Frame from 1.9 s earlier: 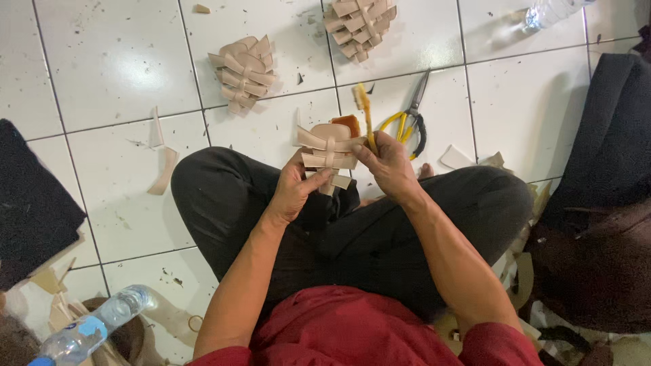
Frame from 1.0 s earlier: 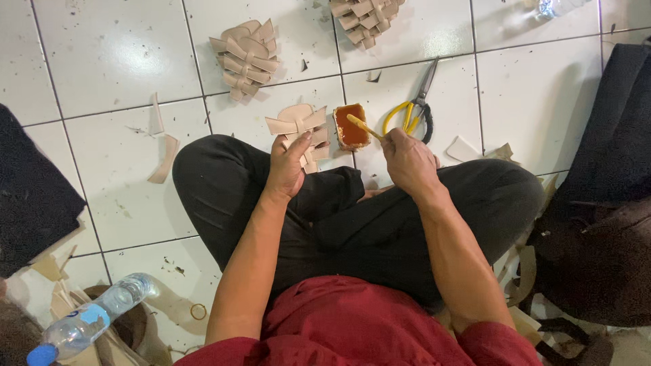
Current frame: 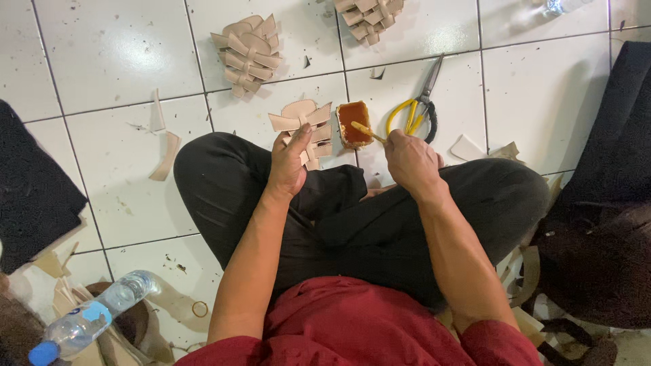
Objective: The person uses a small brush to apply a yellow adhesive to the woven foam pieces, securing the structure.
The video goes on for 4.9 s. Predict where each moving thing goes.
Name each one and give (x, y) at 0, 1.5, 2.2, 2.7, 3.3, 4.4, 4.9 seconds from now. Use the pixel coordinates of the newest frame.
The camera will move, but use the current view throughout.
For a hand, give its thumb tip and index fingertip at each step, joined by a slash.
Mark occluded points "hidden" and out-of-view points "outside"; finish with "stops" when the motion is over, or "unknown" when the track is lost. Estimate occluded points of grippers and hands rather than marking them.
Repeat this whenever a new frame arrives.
small yellow glue brush: (371, 134) (354, 129) (358, 123) (355, 127) (352, 136) stops
beige woven foam piece: (304, 131) (305, 133) (307, 134) (307, 133) (300, 127) (294, 122) (297, 121)
left hand: (306, 130)/(302, 127) (313, 130)/(308, 127) (314, 134)/(313, 129) (315, 133)/(311, 127) (309, 123)/(304, 118) (306, 118)/(304, 119) (324, 138)/(308, 112)
right hand: (389, 145)/(392, 148) (374, 143)/(373, 137) (376, 138)/(374, 134) (375, 143)/(372, 138) (375, 149)/(372, 145) stops

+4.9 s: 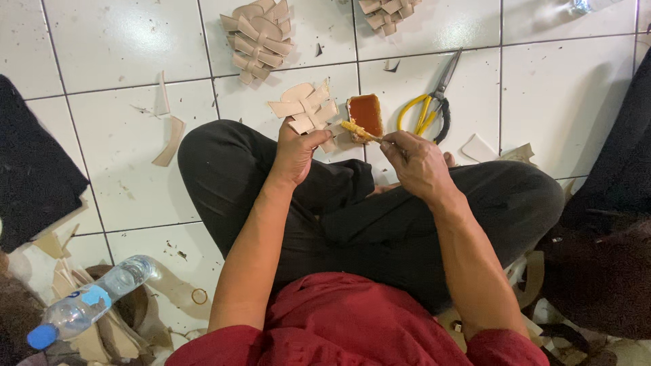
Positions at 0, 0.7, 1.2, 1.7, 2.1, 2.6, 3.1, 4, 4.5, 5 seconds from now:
small yellow glue brush: (364, 133) (362, 136) (362, 137) (357, 134) (352, 139) (351, 139) (381, 126) (384, 133) (381, 145) (384, 130)
beige woven foam piece: (307, 112) (309, 112) (297, 102) (298, 103) (297, 104) (298, 104) (295, 99) (304, 98) (311, 95) (312, 100)
left hand: (335, 131)/(319, 103) (336, 132)/(322, 102) (323, 114)/(310, 96) (321, 115)/(305, 103) (317, 114)/(301, 102) (319, 112)/(302, 100) (306, 108)/(277, 89) (297, 106)/(288, 97) (308, 109)/(296, 96) (318, 122)/(304, 98)
right hand: (383, 147)/(383, 143) (383, 148)/(382, 144) (381, 150)/(380, 147) (375, 148)/(374, 145) (371, 153)/(370, 150) (370, 154)/(369, 150) (399, 143)/(401, 142) (403, 145)/(406, 148) (401, 154)/(406, 160) (404, 147)/(406, 151)

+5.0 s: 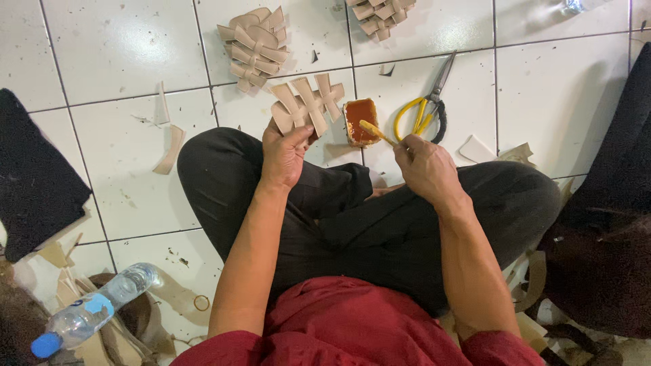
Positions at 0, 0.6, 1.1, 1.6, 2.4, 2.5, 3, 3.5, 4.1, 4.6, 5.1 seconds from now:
small yellow glue brush: (379, 133) (377, 130) (364, 125) (358, 130) (363, 124) (363, 124) (375, 131) (382, 136) (376, 152) (361, 126) (364, 124)
left hand: (314, 127)/(299, 105) (308, 122)/(294, 102) (310, 126)/(298, 107) (309, 128)/(300, 112) (310, 133)/(299, 112) (310, 132)/(299, 113) (301, 114)/(291, 97) (312, 117)/(300, 98) (307, 114)/(295, 95) (311, 118)/(306, 103) (313, 123)/(308, 107)
right hand: (400, 150)/(402, 154) (395, 149)/(397, 149) (385, 145)/(381, 142) (377, 148)/(377, 144) (382, 144)/(379, 142) (381, 144)/(379, 142) (395, 147)/(396, 147) (398, 148)/(403, 152) (399, 159)/(402, 164) (381, 144)/(378, 138) (384, 145)/(382, 140)

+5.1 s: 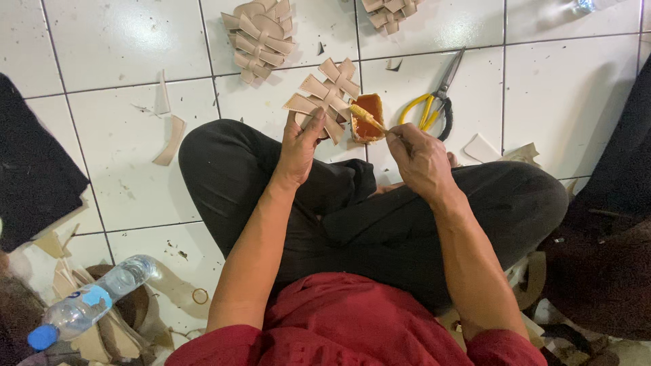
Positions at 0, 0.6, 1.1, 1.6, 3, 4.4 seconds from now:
small yellow glue brush: (371, 120) (370, 122) (382, 121) (384, 131) (367, 129) (364, 130)
left hand: (319, 117)/(314, 101) (316, 119)/(311, 103) (316, 113)/(309, 96) (322, 108)/(311, 88) (322, 116)/(314, 98) (330, 116)/(314, 97)
right hand: (392, 141)/(390, 136) (389, 142)/(386, 139) (401, 140)/(400, 141) (401, 143)/(406, 148) (388, 146)/(386, 142) (387, 147)/(383, 142)

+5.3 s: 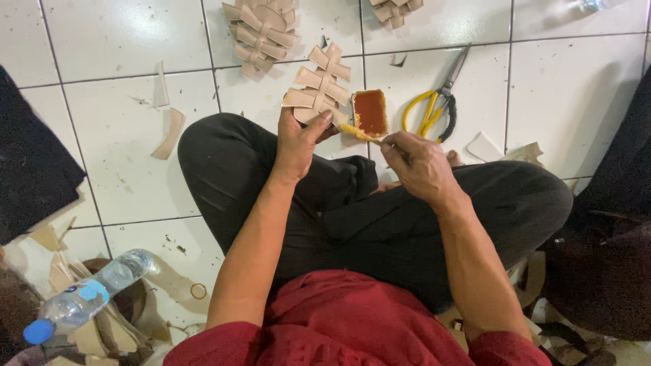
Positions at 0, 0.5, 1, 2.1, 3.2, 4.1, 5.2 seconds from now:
small yellow glue brush: (362, 135) (377, 119) (384, 119) (391, 136) (389, 120) (419, 98) (397, 106)
beige woven foam piece: (320, 86) (233, 45) (112, 48) stops
beige woven foam piece: (261, 28) (261, 28) (261, 28) (263, 29) (301, 107) (334, 123) (362, 148)
left hand: (332, 112)/(316, 92) (239, 69)/(227, 47) (182, 73)/(172, 63) (255, 37)/(240, 27) (300, 110)/(295, 83) (334, 124)/(330, 102) (362, 127)/(363, 146)
right hand: (385, 151)/(382, 145) (396, 138)/(395, 143) (401, 138)/(402, 131) (410, 147)/(418, 155) (407, 138)/(407, 139) (411, 129)/(411, 127) (384, 139)/(384, 136)

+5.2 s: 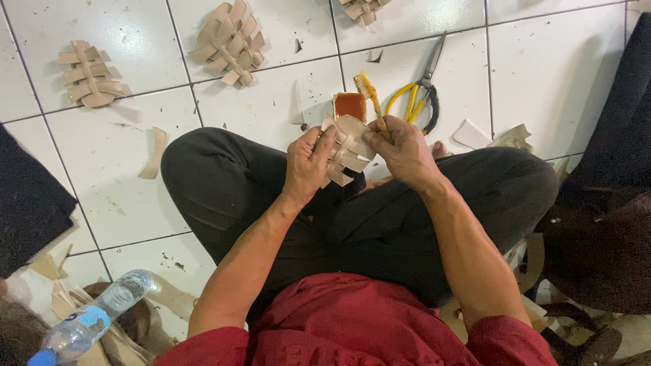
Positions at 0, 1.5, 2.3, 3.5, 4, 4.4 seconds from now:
small yellow glue brush: (375, 103) (354, 121) (355, 118) (345, 136) (363, 124) (368, 124)
beige woven foam piece: (343, 148) (294, 126) (298, 128) (293, 120) (283, 105) (292, 104)
left hand: (339, 128)/(343, 147) (304, 120)/(296, 103) (306, 124)/(297, 104) (301, 110)/(290, 98) (276, 95)/(270, 85) (310, 114)/(294, 89)
right hand: (365, 137)/(366, 134) (370, 140)/(363, 139) (372, 138)/(366, 134) (362, 146)/(357, 141) (380, 142)/(382, 140) (386, 142)/(391, 142)

